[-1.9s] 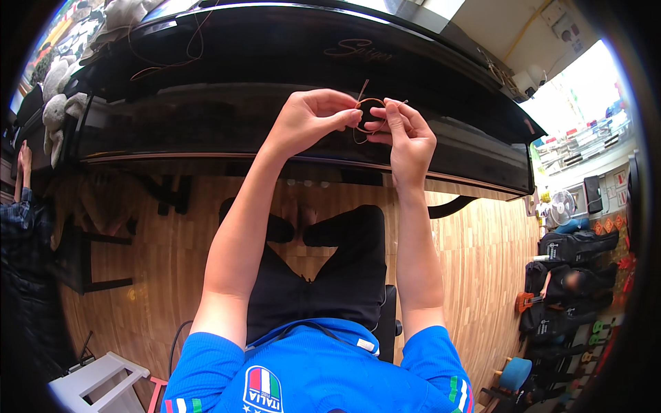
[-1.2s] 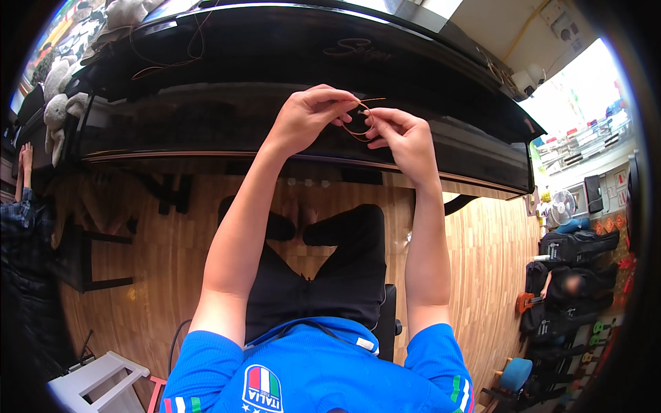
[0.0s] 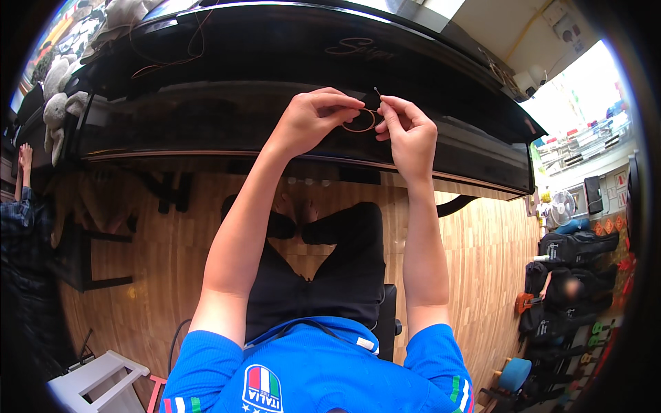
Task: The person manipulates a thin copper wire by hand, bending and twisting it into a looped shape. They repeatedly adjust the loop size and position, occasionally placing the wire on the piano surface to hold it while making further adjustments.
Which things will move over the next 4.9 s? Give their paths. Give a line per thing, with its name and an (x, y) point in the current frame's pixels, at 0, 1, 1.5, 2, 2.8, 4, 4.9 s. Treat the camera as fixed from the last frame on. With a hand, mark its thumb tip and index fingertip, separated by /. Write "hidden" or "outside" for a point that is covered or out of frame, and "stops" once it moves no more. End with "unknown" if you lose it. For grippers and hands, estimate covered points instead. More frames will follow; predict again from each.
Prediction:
small coiled copper wire: (358, 120) (359, 131) (359, 129) (358, 115) (352, 108) (352, 100) (357, 103)
left hand: (354, 114)/(361, 105) (356, 114)/(361, 108) (357, 117)/(364, 109) (347, 96)/(355, 91) (335, 88)/(346, 88) (333, 85)/(343, 79) (346, 98)/(344, 87)
right hand: (387, 105)/(383, 96) (376, 126)/(367, 124) (381, 113)/(366, 111) (377, 113)/(370, 107) (367, 101)/(368, 89) (367, 94)/(371, 83) (374, 99)/(378, 88)

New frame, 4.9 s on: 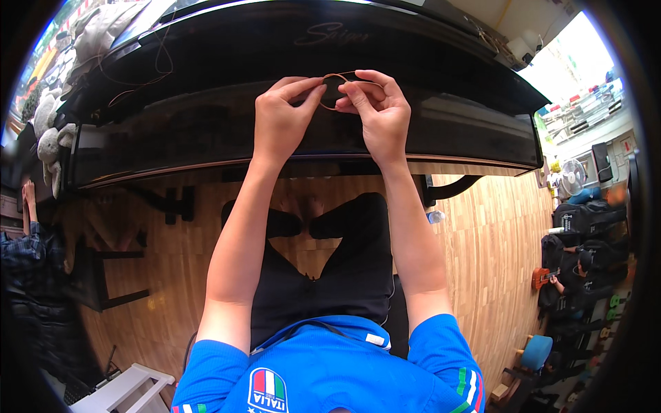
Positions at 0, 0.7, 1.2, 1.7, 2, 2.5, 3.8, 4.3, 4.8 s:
small coiled copper wire: (335, 92) (336, 91) outside hidden hidden hidden hidden hidden hidden
long thin copper wire: (148, 82) (148, 82) (148, 82) (148, 82) (148, 82) (148, 82) (207, 136) (412, 197) (405, 211)
finer curved copper wire: (158, 66) (158, 66) (158, 66) (158, 66) (158, 66) (158, 66) hidden hidden (118, 120)
left hand: (323, 89)/(319, 77) (318, 84)/(316, 75) outside outside outside outside (182, 4)/(172, 1) (150, 28)/(148, 27) (139, 116)/(139, 120)
right hand: (351, 85)/(356, 73) (363, 82)/(363, 73) (363, 83)/(364, 74) (358, 85)/(359, 78) (359, 84)/(359, 77) (273, 6)/(271, 3) (334, 67)/(343, 71) (429, 148)/(426, 149) (448, 163)/(442, 163)

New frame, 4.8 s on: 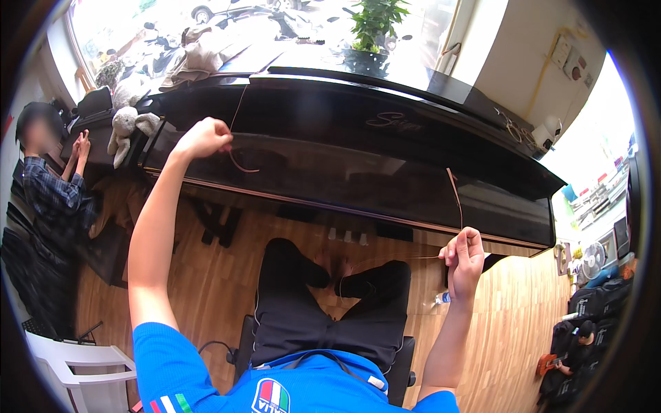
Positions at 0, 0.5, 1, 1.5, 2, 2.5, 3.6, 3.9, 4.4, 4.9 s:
long thin copper wire: (426, 258) (412, 250) (403, 252) (384, 243) (369, 229) (390, 172) (389, 219) (422, 214) (399, 216) (387, 175)
finer curved copper wire: (231, 134) (261, 133) (285, 129) stops
left hand: (230, 138)/(228, 141) (226, 151)/(224, 149) (232, 136)/(232, 127) (294, 128)/(295, 116) (389, 162)/(399, 160) (391, 168)/(395, 183) (388, 208)/(388, 210) (400, 203)/(405, 214) (384, 221)/(386, 214) (382, 152)/(384, 168)
right hand: (464, 233)/(460, 233) (461, 226)/(457, 225) (457, 226)/(454, 226) (452, 211)/(447, 211) (422, 190)/(414, 191) (436, 173)/(435, 167) (410, 223)/(395, 235) (454, 212)/(435, 213) (406, 207)/(396, 210) (403, 160)/(388, 168)

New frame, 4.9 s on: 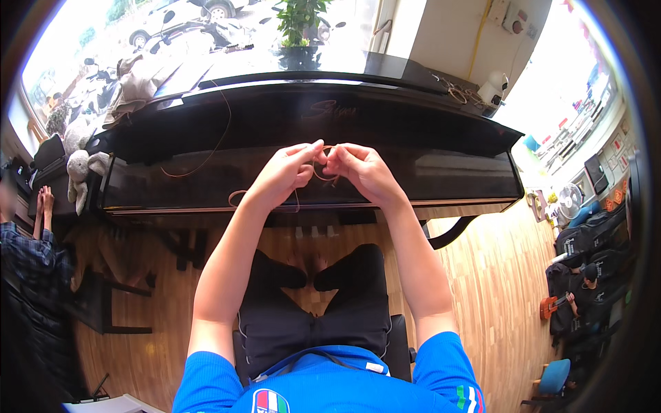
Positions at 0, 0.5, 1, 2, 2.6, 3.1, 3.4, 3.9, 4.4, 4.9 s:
long thin copper wire: (324, 165) (323, 152) (318, 150) (328, 158) (316, 148) (325, 152) (333, 156) (325, 151) (331, 149) (323, 145)
left hand: (319, 144)/(324, 159) (313, 134)/(323, 143) (306, 136)/(316, 142) (317, 143)/(326, 150) (302, 136)/(313, 139) (311, 142)/(320, 145) (318, 147)/(327, 150) (310, 140)/(320, 143) (315, 143)/(321, 143) (308, 141)/(319, 140)
right hand: (342, 146)/(329, 158) (342, 143)/(327, 148) (334, 161)/(328, 154) (337, 166)/(332, 150) (334, 164)/(328, 155) (338, 160)/(334, 149) (340, 162)/(334, 153) (337, 164)/(332, 152) (342, 156)/(337, 149) (349, 181)/(346, 186)

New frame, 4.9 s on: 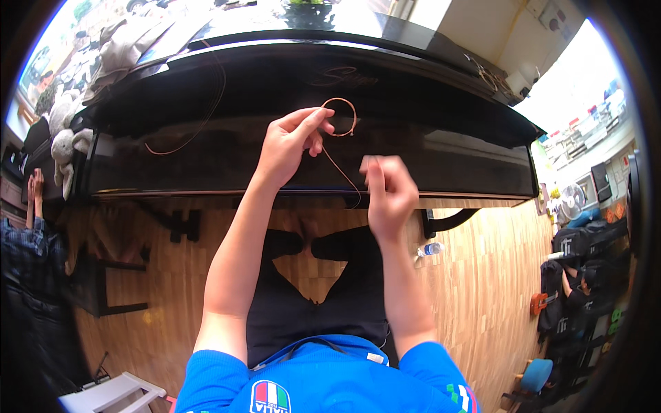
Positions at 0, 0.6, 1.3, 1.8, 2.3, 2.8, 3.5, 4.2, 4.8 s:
long thin copper wire: (337, 119) (342, 126) (346, 136) (346, 140) (350, 148) (346, 149) (342, 135) (344, 141) (343, 148)
left hand: (319, 114)/(331, 112) (323, 116)/(335, 118) (334, 122)/(344, 126) (337, 124)/(345, 128) (340, 131)/(348, 132) (340, 132)/(347, 135) (329, 118)/(340, 122) (336, 121)/(345, 122) (341, 128)/(348, 129)
right hand: (366, 165)/(361, 170) (384, 199)/(364, 197) (434, 219)/(430, 211) (415, 209)/(406, 203) (370, 150)/(368, 157) (362, 144)/(367, 155) (439, 149)/(439, 148) (479, 188)/(471, 178) (373, 169)/(369, 157)

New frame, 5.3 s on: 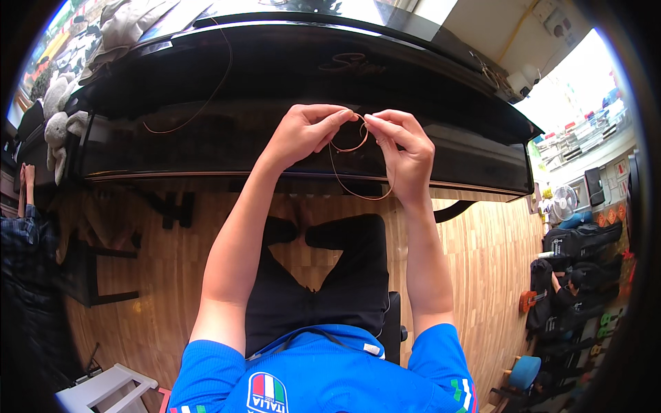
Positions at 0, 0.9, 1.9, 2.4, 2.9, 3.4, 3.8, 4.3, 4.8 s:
right hand: (372, 127)/(368, 117) (436, 140)/(434, 131) (457, 162)/(457, 156) (424, 118)/(419, 111) (365, 127)/(365, 120) (361, 128)/(360, 121) (371, 132)/(364, 121) (441, 129)/(439, 124) (441, 141)/(438, 136)

